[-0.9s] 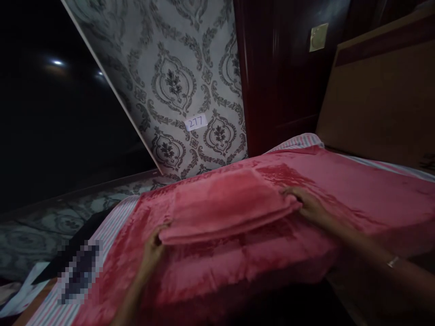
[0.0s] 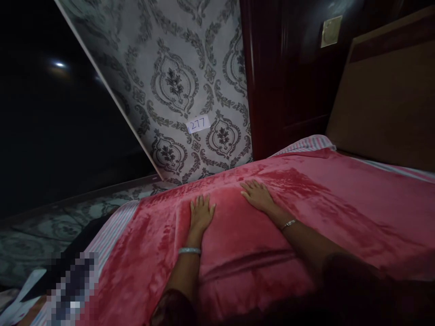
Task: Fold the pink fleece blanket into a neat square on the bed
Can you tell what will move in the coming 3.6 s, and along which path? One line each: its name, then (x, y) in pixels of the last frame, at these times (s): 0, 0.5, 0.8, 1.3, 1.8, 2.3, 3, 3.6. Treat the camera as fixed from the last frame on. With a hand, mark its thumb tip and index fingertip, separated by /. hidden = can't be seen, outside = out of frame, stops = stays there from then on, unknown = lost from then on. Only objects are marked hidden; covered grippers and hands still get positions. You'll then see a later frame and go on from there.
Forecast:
left hand: (212, 203)/(207, 194) (212, 204)/(207, 196) (209, 201)/(204, 194) (214, 208)/(209, 198) (212, 207)/(209, 198) (255, 196)/(248, 188) (182, 217)/(177, 215) (228, 234)/(223, 216)
right hand: (241, 191)/(240, 183) (242, 191)/(240, 184) (240, 188)/(239, 181) (226, 202)/(225, 193) (250, 191)/(252, 183) (251, 192)/(251, 182) (251, 190)/(252, 182) (241, 220)/(237, 206)

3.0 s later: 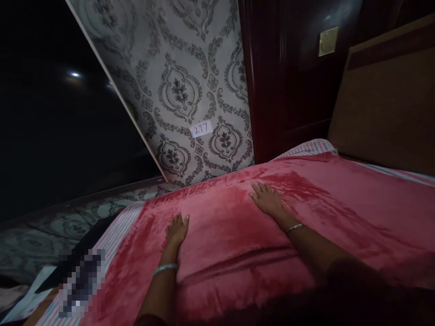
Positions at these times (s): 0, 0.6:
left hand: (185, 218)/(180, 216) (229, 234)/(225, 217)
right hand: (252, 193)/(253, 184) (242, 221)/(238, 208)

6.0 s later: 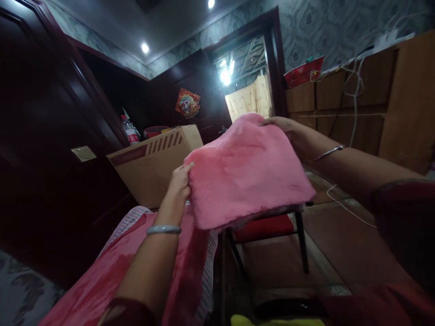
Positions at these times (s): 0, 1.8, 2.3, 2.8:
small folded pink fleece blanket: (246, 174) (234, 204) stops

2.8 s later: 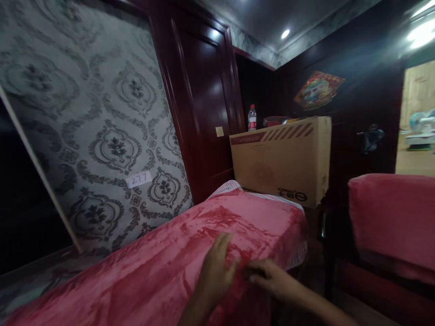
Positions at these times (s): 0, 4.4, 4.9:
right hand: (244, 280)/(240, 281) (233, 195)/(233, 192) (231, 193)/(233, 193)

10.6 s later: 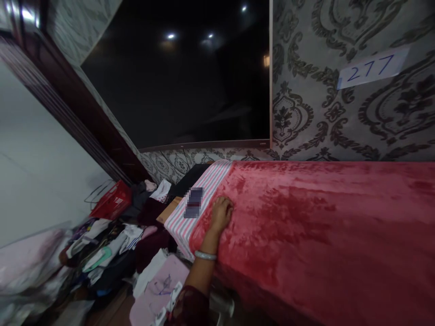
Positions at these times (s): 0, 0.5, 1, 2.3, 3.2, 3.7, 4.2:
left hand: (230, 208)/(233, 208) (229, 207)/(233, 209) (230, 207)/(230, 208) (227, 206)/(229, 208) (217, 201)/(213, 198) (222, 204)/(221, 199) (218, 208)/(221, 203)

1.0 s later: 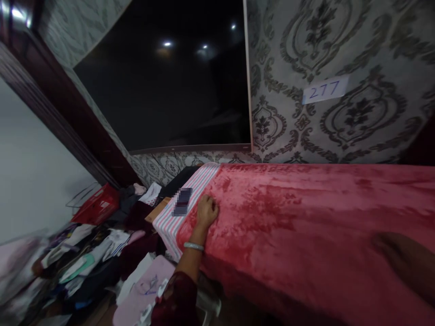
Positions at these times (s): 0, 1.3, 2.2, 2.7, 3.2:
left hand: (215, 206)/(216, 207) (213, 205)/(215, 207) (205, 200)/(201, 198) (208, 203)/(208, 199) (204, 206)/(207, 202)
right hand: (377, 241)/(373, 242) (374, 237)/(367, 241) (380, 233)/(375, 243) (381, 235)/(384, 243) (381, 233)/(373, 235)

